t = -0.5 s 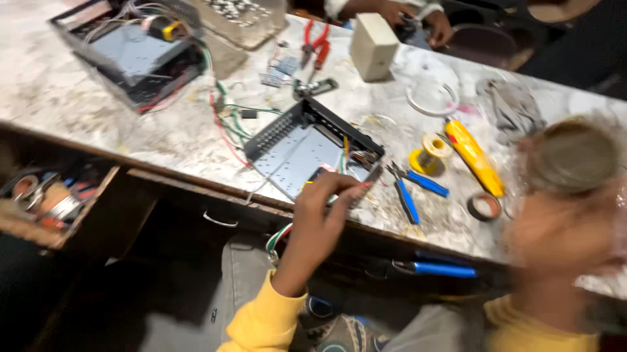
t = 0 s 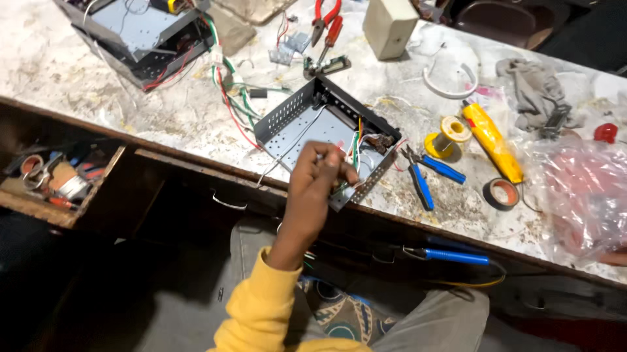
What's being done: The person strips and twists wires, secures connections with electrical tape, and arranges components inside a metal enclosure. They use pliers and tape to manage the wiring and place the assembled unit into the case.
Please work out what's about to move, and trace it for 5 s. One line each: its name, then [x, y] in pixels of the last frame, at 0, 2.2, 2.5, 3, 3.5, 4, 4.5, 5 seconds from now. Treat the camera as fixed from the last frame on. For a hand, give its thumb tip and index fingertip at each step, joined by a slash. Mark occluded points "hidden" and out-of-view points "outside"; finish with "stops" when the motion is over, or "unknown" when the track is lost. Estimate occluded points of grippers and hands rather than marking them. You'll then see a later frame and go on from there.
red and black wire pair: [340, 152] hidden [307, 158] [287, 162] [287, 150] [287, 148] [291, 156] [290, 157]
left hand: [335, 151]/[340, 153] [276, 146]/[271, 148] [299, 149]/[295, 152] [308, 159]/[295, 154] [292, 142]/[285, 138] [296, 150]/[297, 133] [283, 150]/[278, 140] [283, 147]/[277, 135]
right hand: outside/[607, 184] outside [419, 280]/[416, 273] [387, 282]/[387, 276] [388, 279]/[391, 274] [389, 278]/[390, 276] [383, 267]/[385, 264] [334, 143]/[331, 133]

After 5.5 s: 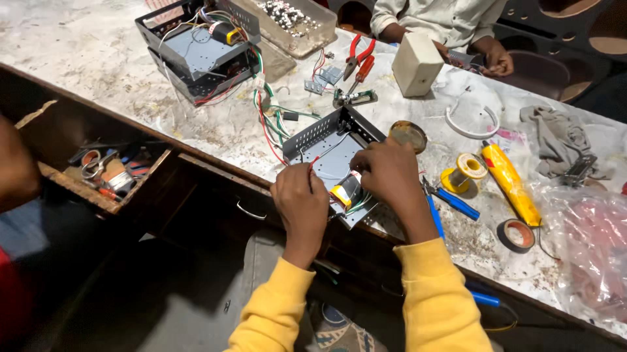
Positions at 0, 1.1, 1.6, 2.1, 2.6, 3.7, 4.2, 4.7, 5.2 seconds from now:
blue-handled wire cutters: [441, 200] [441, 200] [441, 200] [441, 200] [441, 200] [432, 203] [434, 206] [462, 200] [480, 216]
thin white wire: [331, 149] [331, 149] [331, 149] [331, 149] [331, 149] [302, 166] [306, 167] [314, 143] [361, 147]
left hand: [313, 175]/[310, 168] [314, 166]/[309, 164] [311, 170]/[304, 166] [310, 168]/[303, 163] [343, 274]/[319, 222] [304, 171]/[296, 172] [302, 172]/[303, 165] [304, 153]/[305, 145] [361, 155]/[360, 144]
right hand: [365, 172]/[357, 170] [359, 171]/[353, 161] [355, 169]/[352, 161] [355, 164]/[354, 153] [471, 285]/[489, 264] [443, 210]/[460, 200] [431, 225]/[459, 201] [457, 223]/[480, 200] [474, 227]/[496, 200]

